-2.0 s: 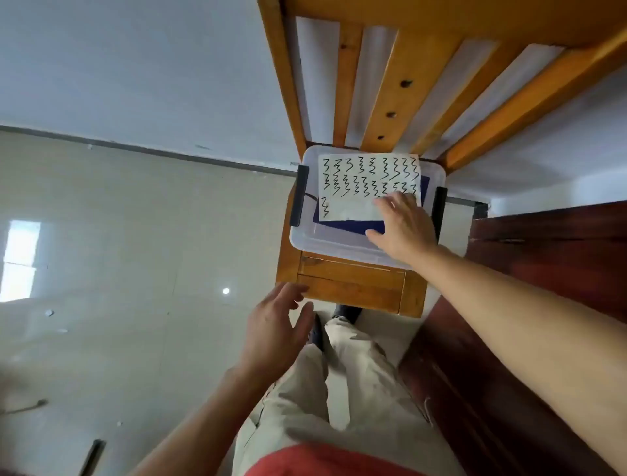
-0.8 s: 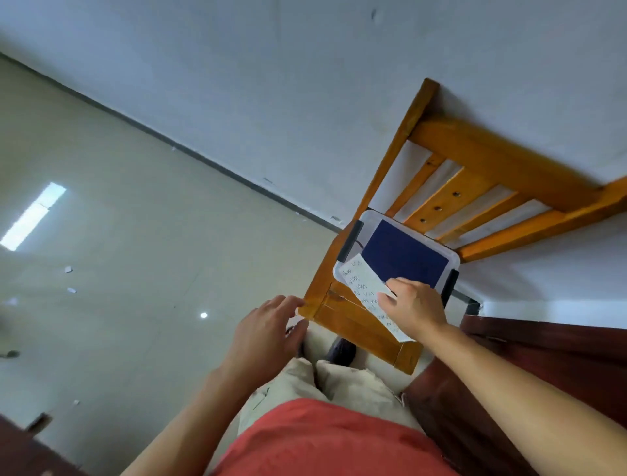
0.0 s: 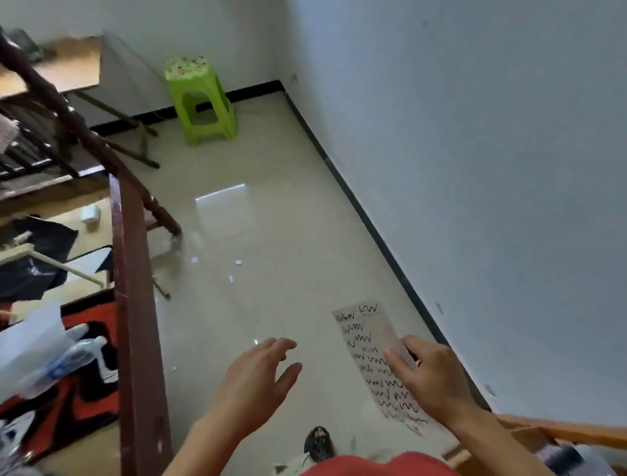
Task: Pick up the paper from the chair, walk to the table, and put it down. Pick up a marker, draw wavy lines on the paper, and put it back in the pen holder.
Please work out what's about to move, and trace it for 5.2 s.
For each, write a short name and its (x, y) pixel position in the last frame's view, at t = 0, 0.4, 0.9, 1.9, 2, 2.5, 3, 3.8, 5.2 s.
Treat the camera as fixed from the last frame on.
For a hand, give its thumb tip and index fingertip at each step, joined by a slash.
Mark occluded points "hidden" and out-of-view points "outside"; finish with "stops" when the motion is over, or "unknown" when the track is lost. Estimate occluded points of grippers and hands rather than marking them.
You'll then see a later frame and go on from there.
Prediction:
white paper with wavy lines: (380, 363) (324, 220) (271, 124) (177, 26) (168, 25) (104, 3) (62, 5) (50, 37) (75, 51)
left hand: (302, 360)/(300, 339) (270, 217)/(267, 209) (225, 126)/(221, 125) (142, 22)/(142, 28) (136, 23)/(134, 28) (68, 8)/(69, 9) (56, 16)/(53, 16) (56, 32)/(54, 35) (87, 58)/(84, 65)
right hand: (385, 350)/(403, 368) (330, 210)/(344, 223) (271, 115)/(284, 125) (178, 21)/(189, 24) (170, 23)/(177, 21) (105, 1)/(113, 0) (65, 7)/(67, 0) (48, 34)/(48, 34) (83, 47)/(77, 50)

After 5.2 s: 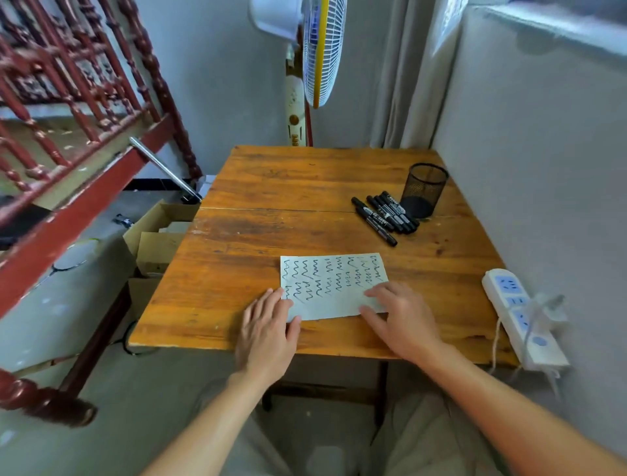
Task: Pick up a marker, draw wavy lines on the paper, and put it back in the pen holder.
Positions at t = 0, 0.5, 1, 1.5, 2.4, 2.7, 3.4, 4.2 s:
black marker: (376, 227) (372, 225) (364, 223) (335, 320) (392, 297) (377, 289) (312, 296) (341, 292)
left hand: (296, 316)/(291, 306) (295, 317)/(291, 308) (295, 317)/(291, 306) (319, 326)/(313, 308) (290, 325)/(286, 352) (275, 313)/(270, 311) (281, 289)/(276, 279) (277, 288)/(275, 284)
right hand: (360, 305)/(363, 290) (364, 224)/(374, 219) (362, 219)/(363, 223) (347, 314)/(343, 317) (377, 291)/(382, 296) (364, 280)/(362, 287) (301, 286)/(310, 297) (340, 275)/(337, 291)

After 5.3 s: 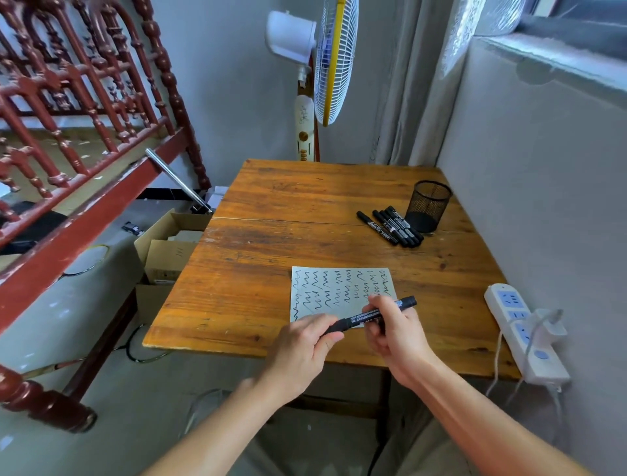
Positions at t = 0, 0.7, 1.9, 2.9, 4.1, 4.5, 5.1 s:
black marker: (370, 315) (441, 196) (433, 206) stops
black marker: (377, 228) (377, 228) (344, 240) (342, 326) (340, 312) (341, 314) (355, 312)
left hand: (343, 331)/(343, 318) (299, 305)/(299, 285) (296, 301)/(286, 273) (311, 340)/(295, 348) (293, 325)/(293, 316) (293, 325)/(292, 317) (313, 330)/(313, 317)
right hand: (369, 298)/(364, 308) (444, 185)/(446, 193) (348, 242)/(349, 248) (338, 315)/(348, 316) (334, 302)/(336, 316) (336, 302)/(337, 318) (351, 289)/(357, 310)

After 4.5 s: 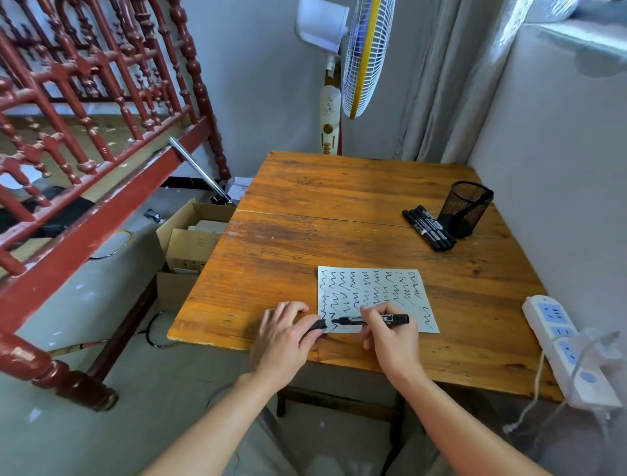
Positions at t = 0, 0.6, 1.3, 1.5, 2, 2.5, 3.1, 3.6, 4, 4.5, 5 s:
black marker: (371, 320) (388, 320) (412, 337) (430, 293) (495, 184) (471, 197) (465, 196) stops
black marker: (420, 230) (420, 230) (420, 230) (420, 230) (420, 230) (420, 230) (423, 234) (376, 282) (379, 325) (392, 359) (391, 342)
left hand: (319, 328)/(317, 318) (342, 336)/(341, 321) (386, 356)/(378, 349) (357, 310)/(349, 295) (321, 304)/(320, 288) (321, 304)/(320, 290) (321, 303)/(320, 283) (336, 309)/(322, 272) (359, 341)/(357, 329) (380, 379)/(365, 385) (380, 357)/(363, 364)
right hand: (365, 307)/(365, 323) (384, 295)/(390, 317) (405, 316)/(397, 318) (428, 275)/(427, 287) (493, 177)/(490, 185) (465, 186)/(479, 197) (424, 245)/(435, 246) (399, 280)/(395, 286) (390, 307)/(398, 322) (381, 341)/(403, 364) (379, 329)/(405, 347)

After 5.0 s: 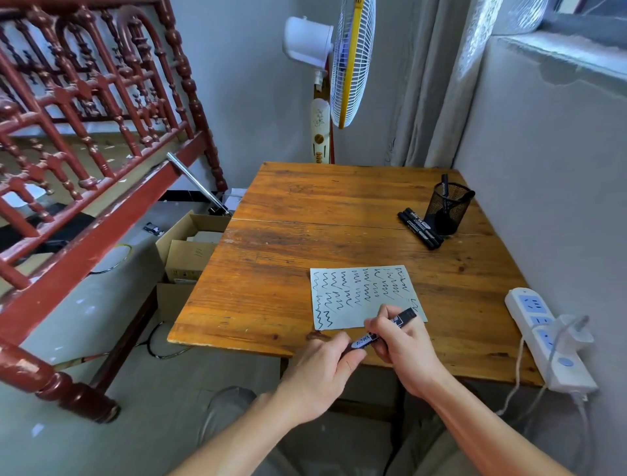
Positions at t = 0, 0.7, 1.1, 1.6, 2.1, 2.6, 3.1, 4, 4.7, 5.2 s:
black marker: (376, 334) (366, 310) (370, 318) (374, 318) (379, 318) (375, 338) (383, 344) (474, 189) (453, 191) (451, 196)
left hand: (365, 347)/(351, 356) (313, 325)/(315, 315) (314, 325)/(315, 315) (314, 325)/(317, 303) (326, 337)/(331, 332) (357, 355)/(349, 349) (373, 364)/(363, 368) (337, 317)/(317, 288) (337, 317)/(318, 291) (337, 315)/(319, 285)
right hand: (364, 322)/(388, 336) (357, 301)/(357, 313) (362, 310)/(364, 322) (368, 307)/(370, 320) (383, 296)/(386, 318) (373, 313)/(382, 337) (378, 323)/(397, 342) (479, 180)/(475, 188) (451, 186)/(466, 182) (408, 238)/(419, 236)

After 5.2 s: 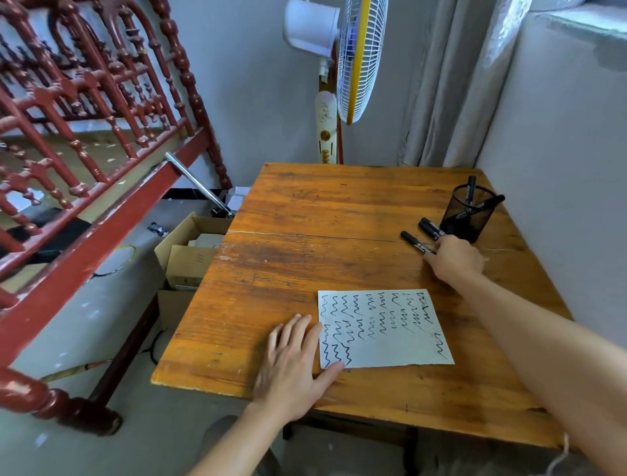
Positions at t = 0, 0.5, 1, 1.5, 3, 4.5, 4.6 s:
black marker: (424, 249) (376, 349) (408, 420) (444, 362) (405, 367) (432, 427) (432, 423)
left hand: (343, 358)/(322, 317) (343, 364)/(326, 324) (368, 434)/(350, 455) (317, 388)/(308, 383) (334, 374)/(330, 359) (394, 432)/(393, 445) (395, 429)/(394, 433)
right hand: (425, 254)/(438, 252) (382, 345)/(385, 350) (395, 385)/(414, 410) (438, 343)/(426, 346) (390, 349)/(397, 365) (425, 386)/(437, 414) (425, 385)/(435, 412)

